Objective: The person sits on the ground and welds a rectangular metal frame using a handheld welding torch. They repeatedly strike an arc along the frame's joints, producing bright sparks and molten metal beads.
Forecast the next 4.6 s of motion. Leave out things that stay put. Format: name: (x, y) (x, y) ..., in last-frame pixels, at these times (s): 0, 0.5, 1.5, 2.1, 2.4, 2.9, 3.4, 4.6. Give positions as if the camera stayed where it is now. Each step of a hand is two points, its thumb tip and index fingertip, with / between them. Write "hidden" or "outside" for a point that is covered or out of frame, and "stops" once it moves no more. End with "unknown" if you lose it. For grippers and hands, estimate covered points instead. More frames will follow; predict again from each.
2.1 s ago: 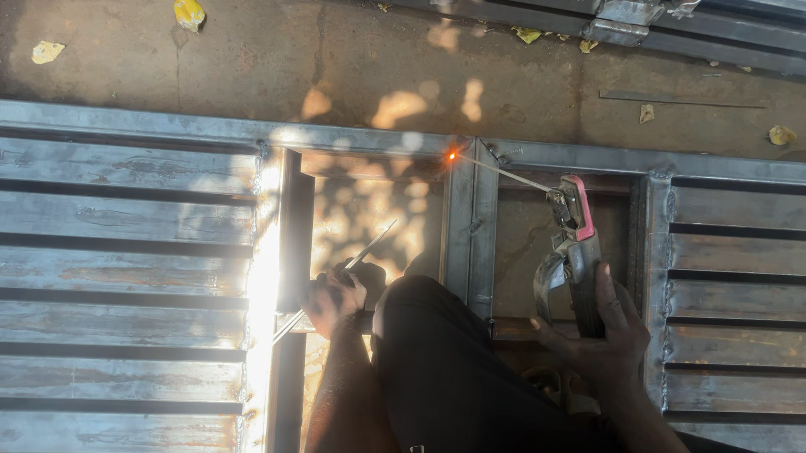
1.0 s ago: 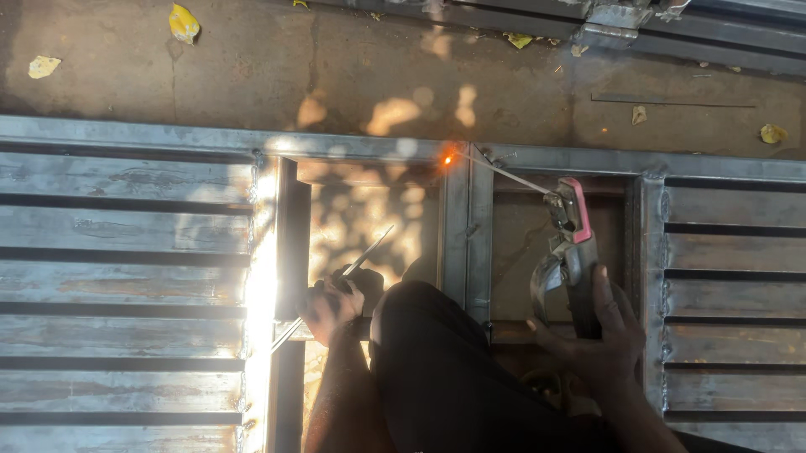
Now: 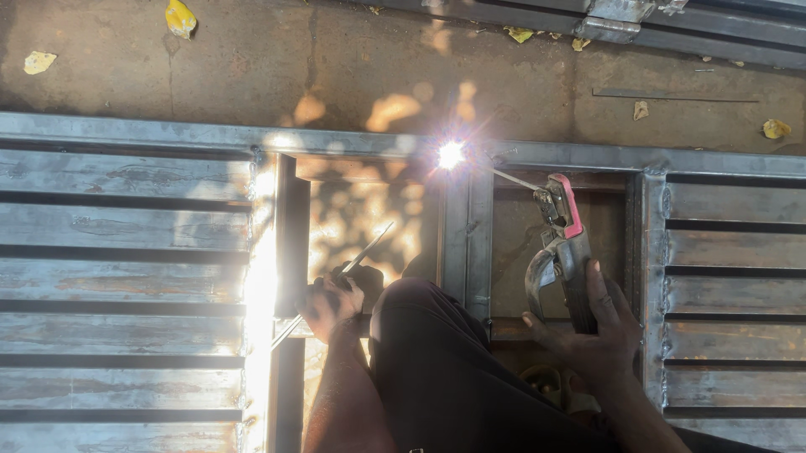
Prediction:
pink and black electrode holder with rod: (569, 249) (582, 252) (566, 251) (567, 250) (566, 250) (566, 251) (567, 252) (588, 253)
right hand: (528, 317)/(591, 260) (533, 318)/(601, 262) (527, 318)/(587, 259) (526, 319)/(589, 260) (525, 318)/(588, 261) (524, 317)/(586, 262) (526, 318)/(589, 262) (531, 314)/(617, 262)

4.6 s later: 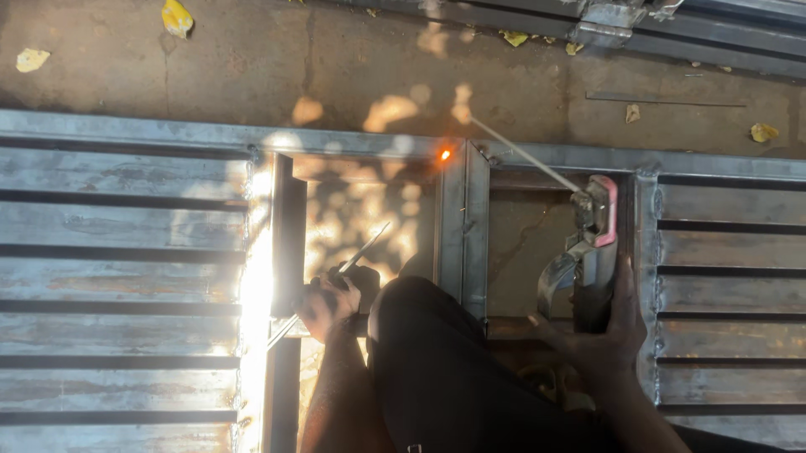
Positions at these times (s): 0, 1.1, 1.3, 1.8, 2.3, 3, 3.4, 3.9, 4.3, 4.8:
pink and black electrode holder with rod: (594, 255) (643, 254) (623, 241) (595, 238) (584, 240) (592, 239) (586, 242) (583, 239) (590, 240) (584, 243)
left hand: (348, 280)/(338, 276) (350, 280)/(334, 273) (352, 277)/(335, 270) (364, 285)/(334, 267) (358, 282)/(337, 271) (362, 286)/(338, 271) (364, 289)/(338, 272) (353, 279)/(337, 274) (364, 285)/(333, 274) (367, 288)/(335, 274)
right hand: (537, 315)/(625, 264) (583, 341)/(679, 258) (563, 322)/(654, 249) (553, 312)/(626, 245) (546, 308)/(617, 243) (546, 307)/(621, 239) (547, 308)/(619, 244) (544, 307)/(616, 240) (546, 307)/(622, 239) (543, 310)/(615, 243)

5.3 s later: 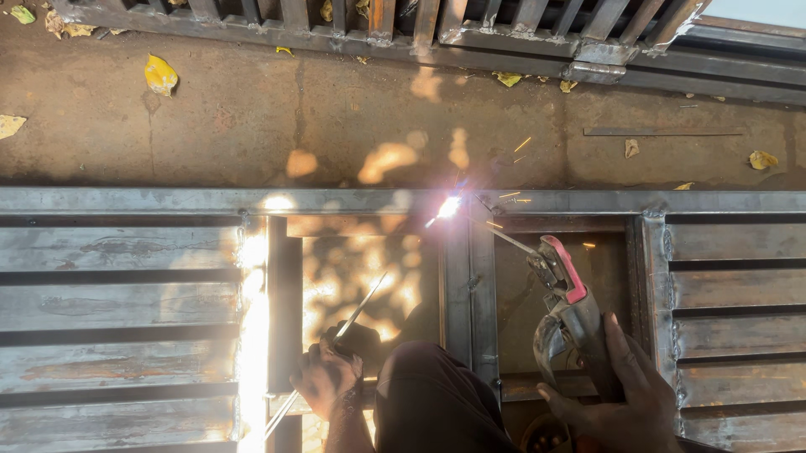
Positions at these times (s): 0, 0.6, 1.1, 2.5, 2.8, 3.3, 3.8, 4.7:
pink and black electrode holder with rod: (577, 313) (582, 313) (577, 313) (583, 312) (578, 313) (597, 295) stops
left hand: (354, 357)/(327, 343) (351, 352)/(329, 345) (352, 353)/(330, 344) (355, 361)/(327, 348) (348, 349)/(322, 342) (346, 358)/(324, 349) (339, 355)/(328, 353) (330, 354)/(320, 342)
right hand: (544, 388)/(611, 315) (547, 388)/(616, 315) (544, 389)/(610, 314) (545, 386)/(614, 314) (543, 387)/(609, 315) (555, 367)/(623, 306) stops

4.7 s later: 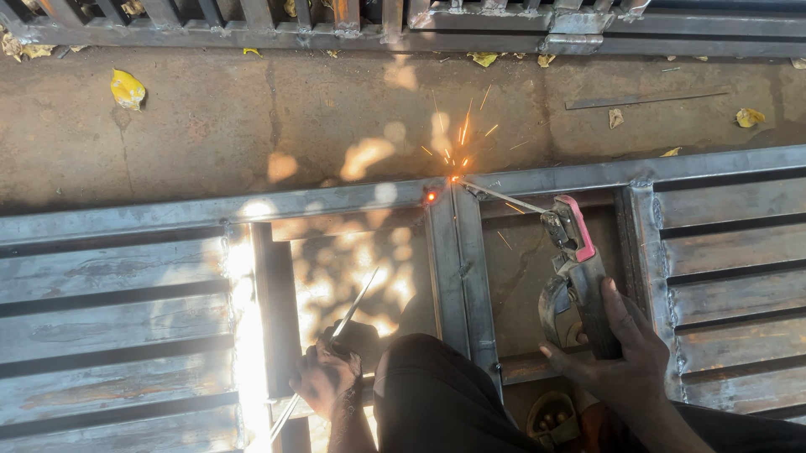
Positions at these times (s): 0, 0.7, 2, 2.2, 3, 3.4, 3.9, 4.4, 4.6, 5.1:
left hand: (329, 352)/(318, 342) (353, 356)/(323, 343) (343, 352)/(325, 345) (349, 356)/(324, 345) (344, 353)/(324, 345) (344, 356)/(323, 344) (335, 352)/(321, 346) (321, 354)/(312, 345) (329, 355)/(318, 348) (333, 353)/(323, 348)

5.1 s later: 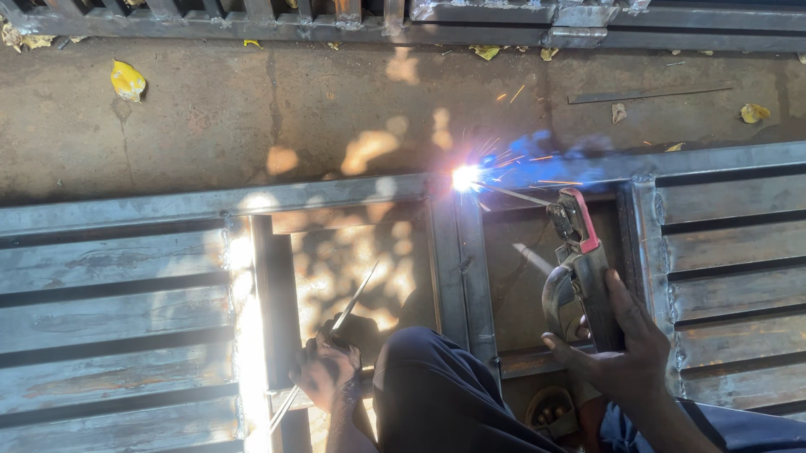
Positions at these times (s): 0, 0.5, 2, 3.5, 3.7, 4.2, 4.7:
pink and black electrode holder with rod: (587, 264) (586, 266) (585, 262) (586, 262) (588, 260) (588, 259) (605, 265)

